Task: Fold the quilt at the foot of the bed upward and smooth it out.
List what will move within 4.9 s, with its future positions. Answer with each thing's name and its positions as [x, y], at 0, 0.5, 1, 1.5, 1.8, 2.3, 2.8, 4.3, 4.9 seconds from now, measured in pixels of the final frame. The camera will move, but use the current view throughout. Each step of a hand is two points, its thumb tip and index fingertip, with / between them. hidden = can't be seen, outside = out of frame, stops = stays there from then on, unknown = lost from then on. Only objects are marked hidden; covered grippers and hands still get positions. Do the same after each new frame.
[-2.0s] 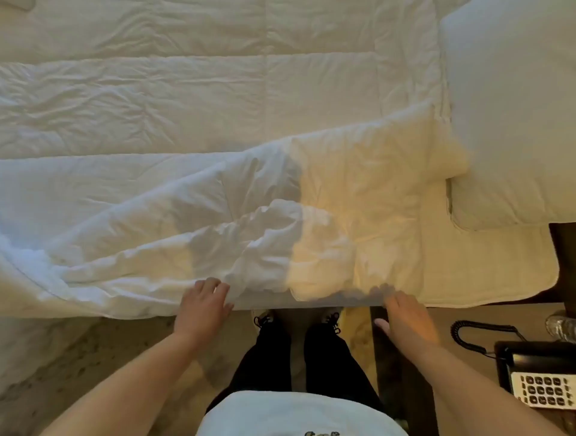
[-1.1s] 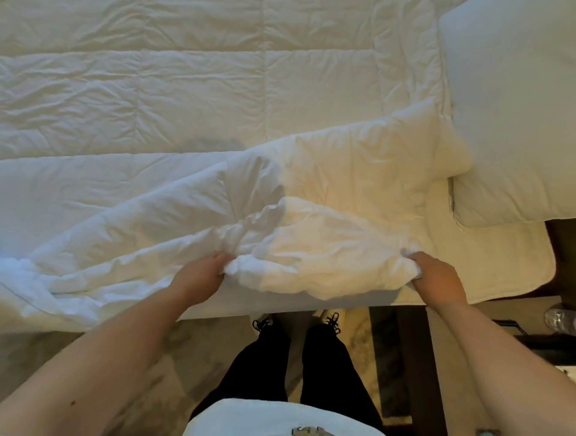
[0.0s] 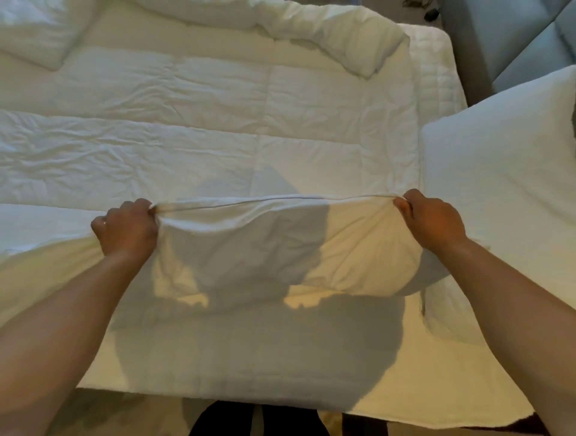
white quilt: [234, 180] [250, 168] [273, 151] [288, 149] [291, 154] [299, 148] [299, 159] [162, 152] [132, 153]
left hand: [138, 213]/[140, 214] [172, 63]/[169, 63] [266, 158]/[259, 143] [274, 158]/[266, 143] [272, 159]/[266, 146] [294, 152]/[291, 134] [290, 161]/[288, 145] [103, 137]/[101, 132] [52, 151]/[49, 161]
right hand: [402, 196]/[410, 205] [428, 40]/[446, 53] [382, 176]/[396, 184] [436, 251]/[452, 248] [402, 150]/[411, 162] [437, 141]/[451, 147] [416, 156]/[433, 162] [187, 188]/[214, 177] [173, 166]/[197, 166]

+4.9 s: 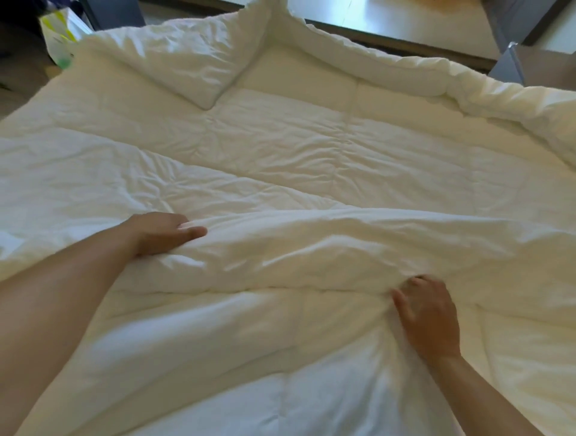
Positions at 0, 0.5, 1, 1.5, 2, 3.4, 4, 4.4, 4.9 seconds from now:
white quilt: [288, 234] [253, 226] [279, 206] [277, 197] [292, 200] [211, 228] [112, 200] [95, 181] [64, 177]
left hand: [206, 227]/[187, 234] [163, 169]/[134, 159] [221, 204]/[206, 177] [218, 180]/[213, 159] [232, 176]/[223, 155] [161, 234]/[158, 210] [30, 188]/[40, 162] outside outside
right hand: [388, 287]/[406, 284] [303, 219]/[322, 214] [320, 205]/[346, 181] [351, 151]/[367, 148] [341, 195]/[361, 181] [278, 262]/[294, 238] [162, 197]/[204, 188] [66, 225]/[111, 203] [70, 177]/[97, 193]

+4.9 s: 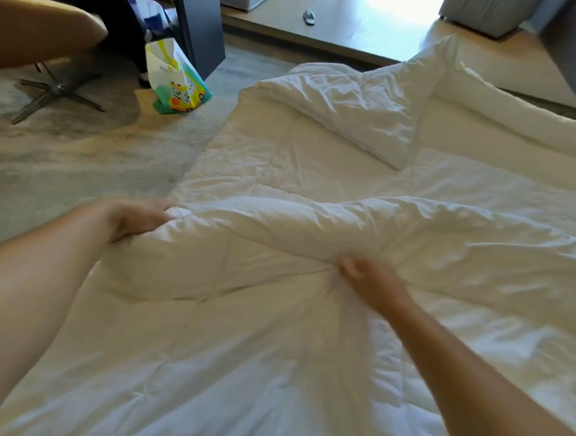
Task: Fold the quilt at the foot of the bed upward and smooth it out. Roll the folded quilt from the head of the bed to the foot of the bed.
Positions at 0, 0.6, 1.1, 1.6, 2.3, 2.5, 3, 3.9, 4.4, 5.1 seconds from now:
white quilt: [315, 256] [291, 260] [298, 247] [297, 247] [303, 252] [305, 240] [326, 227] [321, 207] [343, 211] [354, 251]
left hand: [182, 224]/[190, 224] [136, 191]/[128, 180] [187, 201]/[154, 181] [141, 121]/[136, 115] [198, 188]/[180, 178] [261, 201]/[251, 179] [285, 236]/[274, 218] [283, 237]/[274, 216] [289, 208]/[279, 210] [241, 227]/[240, 227]
right hand: [332, 261]/[342, 275] [351, 186]/[363, 185] [346, 203]/[374, 185] [413, 145]/[425, 149] [338, 221]/[361, 198] [308, 246]/[323, 220] [343, 216]/[343, 208] [399, 136]/[403, 144] [332, 37]/[345, 75] [464, 221]/[450, 232]

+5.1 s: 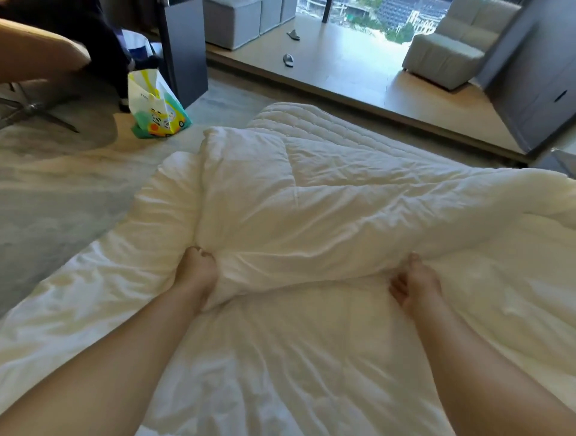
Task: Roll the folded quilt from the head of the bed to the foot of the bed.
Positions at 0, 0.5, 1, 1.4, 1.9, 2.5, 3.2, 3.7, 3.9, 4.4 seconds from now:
white quilt: [311, 279] [294, 279] [267, 298] [250, 305] [243, 325] [274, 340] [406, 369] [536, 404] outside outside
left hand: [203, 254]/[202, 254] [109, 183]/[110, 195] [72, 187]/[76, 199] [55, 204]/[54, 218] [51, 276]/[49, 284] [62, 270]/[39, 262] [269, 326]/[267, 297] [494, 367]/[460, 339] [571, 405]/[506, 351] outside/[546, 379]
right hand: [409, 252]/[398, 262] [442, 243]/[446, 242] [373, 304]/[373, 298] [351, 364]/[342, 375] [343, 401]/[330, 426] [336, 406]/[330, 434] [549, 426]/[520, 427] outside outside outside

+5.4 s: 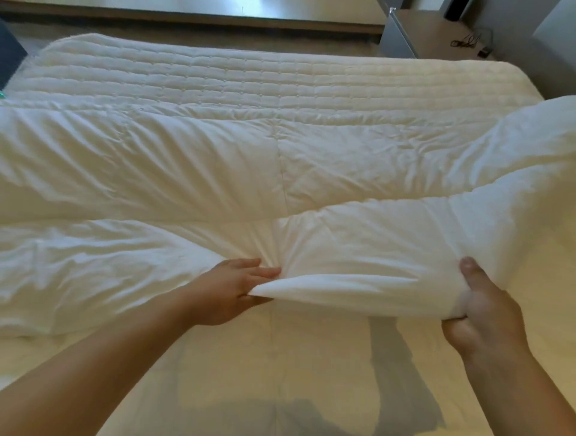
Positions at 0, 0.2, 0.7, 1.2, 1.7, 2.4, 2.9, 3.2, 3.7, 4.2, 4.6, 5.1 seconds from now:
white quilt: [288, 261] [284, 258] [288, 261] [265, 268] [268, 264] [371, 248] [421, 234] [430, 232] [457, 234] [471, 246] [508, 248] [493, 250]
left hand: [272, 295]/[287, 273] [276, 303]/[278, 283] [267, 285]/[258, 252] [154, 259]/[143, 239] [167, 236]/[156, 225] [354, 254]/[331, 226] [422, 262]/[394, 248] [417, 261]/[388, 251] [432, 256]/[398, 232] [432, 260]/[398, 237] [497, 247]/[467, 219] [495, 257]/[473, 232]
right hand: [457, 258]/[460, 259] [406, 279]/[413, 296] [406, 307]/[411, 336] [432, 286]/[441, 303] [399, 301]/[409, 333] [515, 232]/[488, 248] [534, 204]/[505, 198] [528, 184]/[500, 182] outside outside outside outside

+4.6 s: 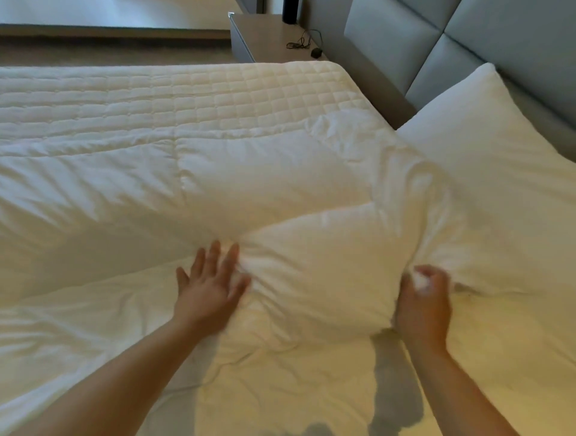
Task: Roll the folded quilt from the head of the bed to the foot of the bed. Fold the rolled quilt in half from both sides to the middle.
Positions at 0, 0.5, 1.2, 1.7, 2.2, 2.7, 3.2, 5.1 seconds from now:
white quilt: [261, 274] [269, 272] [276, 248] [275, 246] [260, 248] [181, 273] outside outside
left hand: [245, 278]/[233, 245] [263, 282]/[250, 255] [304, 288]/[295, 270] [298, 287]/[287, 278] [301, 286]/[295, 260] [275, 316]/[281, 310] outside/[3, 232] outside
right hand: [411, 278]/[422, 273] [390, 293]/[398, 292] [378, 220]/[385, 220] [400, 239]/[405, 247] [397, 219]/[398, 217] [313, 215]/[317, 169] [19, 307]/[38, 288] outside

